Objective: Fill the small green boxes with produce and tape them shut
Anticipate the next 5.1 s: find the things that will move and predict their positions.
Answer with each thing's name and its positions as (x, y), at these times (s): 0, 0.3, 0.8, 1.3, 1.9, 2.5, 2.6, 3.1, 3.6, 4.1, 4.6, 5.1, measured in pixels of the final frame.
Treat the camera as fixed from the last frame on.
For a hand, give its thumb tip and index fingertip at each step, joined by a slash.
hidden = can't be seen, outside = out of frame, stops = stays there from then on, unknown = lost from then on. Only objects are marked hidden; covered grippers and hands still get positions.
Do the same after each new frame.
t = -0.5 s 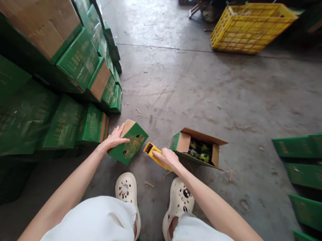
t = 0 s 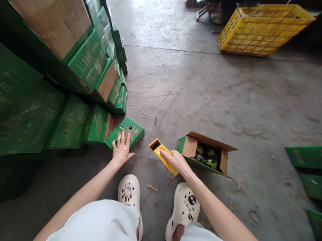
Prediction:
small green box with brown underside: (126, 135) (123, 134) (112, 146) outside hidden hidden hidden hidden hidden hidden hidden hidden
small green box of produce: (204, 155) (204, 155) (204, 155) (204, 155) (205, 157) (170, 166) (168, 163) stops
yellow tape dispenser: (164, 157) (161, 160) (163, 161) (163, 163) (254, 157) (207, 163) (203, 161) (198, 159) (199, 160) (189, 144) (187, 142) (184, 144)
left hand: (133, 151)/(129, 133) (133, 145)/(134, 127) (122, 160)/(125, 140) (43, 198)/(29, 183) (181, 174)/(196, 159) (150, 175)/(149, 175) (153, 165)/(149, 162) (161, 154)/(153, 150) (161, 159)/(151, 149) (156, 159)/(153, 148) (169, 166)/(161, 145) (169, 181)/(167, 152)
right hand: (161, 150)/(166, 160) (158, 154)/(164, 164) (159, 154)/(165, 164) (157, 157)/(165, 167) (262, 151)/(250, 161) (202, 169)/(210, 172) (194, 166)/(203, 168) (182, 165)/(194, 163) (183, 168)/(194, 167) (180, 154)/(188, 147) (180, 154)/(187, 144) (180, 154)/(185, 145)

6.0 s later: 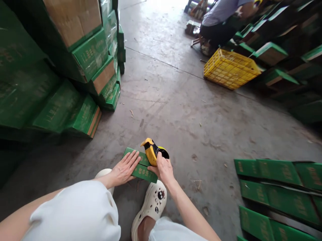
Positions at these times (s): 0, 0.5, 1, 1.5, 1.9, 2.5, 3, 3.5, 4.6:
small green box of produce: (141, 166) (141, 166) (140, 167) (135, 166) (134, 164) (134, 164) (134, 164) (134, 164) (140, 166)
yellow tape dispenser: (154, 153) (155, 155) (149, 159) (142, 164) (140, 163) (141, 166) (138, 163) (138, 163) (151, 172)
left hand: (136, 175)/(141, 157) (136, 181)/(142, 155) (136, 180)/(142, 157) (126, 155)/(132, 151) (131, 149)/(130, 153) (115, 143)/(114, 147) (123, 148)/(123, 152) (120, 158)/(123, 144) (126, 174)/(137, 148)
right hand: (149, 166)/(155, 151) (150, 164)/(155, 158) unknown

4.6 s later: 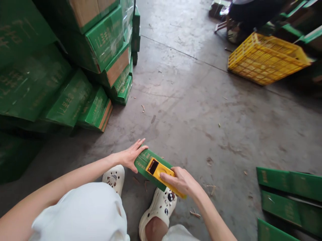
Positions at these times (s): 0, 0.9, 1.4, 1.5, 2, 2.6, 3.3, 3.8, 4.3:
small green box of produce: (152, 169) (155, 170) (148, 171) (144, 168) (142, 166) (140, 168) (140, 169) (142, 169) (149, 154)
yellow tape dispenser: (165, 177) (183, 192) (179, 195) (173, 190) (183, 202) (179, 198) (189, 205) (172, 187) (186, 170)
left hand: (137, 174)/(149, 148) (145, 174)/(156, 155) (146, 183)/(163, 165) (141, 180)/(159, 162) (139, 180)/(157, 161) (149, 191)/(165, 166) (150, 191)/(165, 171) (140, 183)/(157, 162) (147, 164)/(148, 143)
right hand: (161, 174)/(170, 181) (179, 188)/(186, 196) (175, 192)/(183, 200) (171, 189)/(178, 195) (180, 200)/(190, 209) (176, 195)/(184, 202) (184, 200)/(191, 206) (169, 186)/(174, 188) (184, 171)/(188, 178)

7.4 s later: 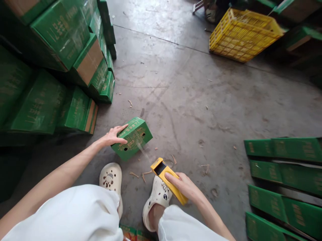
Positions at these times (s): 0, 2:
yellow tape dispenser: (169, 181) (161, 179)
left hand: (125, 140)/(127, 124) (131, 155)/(133, 131)
right hand: (165, 173)/(170, 183) (159, 173)/(163, 183)

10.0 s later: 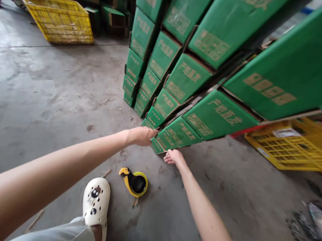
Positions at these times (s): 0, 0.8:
left hand: (150, 141)/(158, 133) (169, 122)/(169, 124)

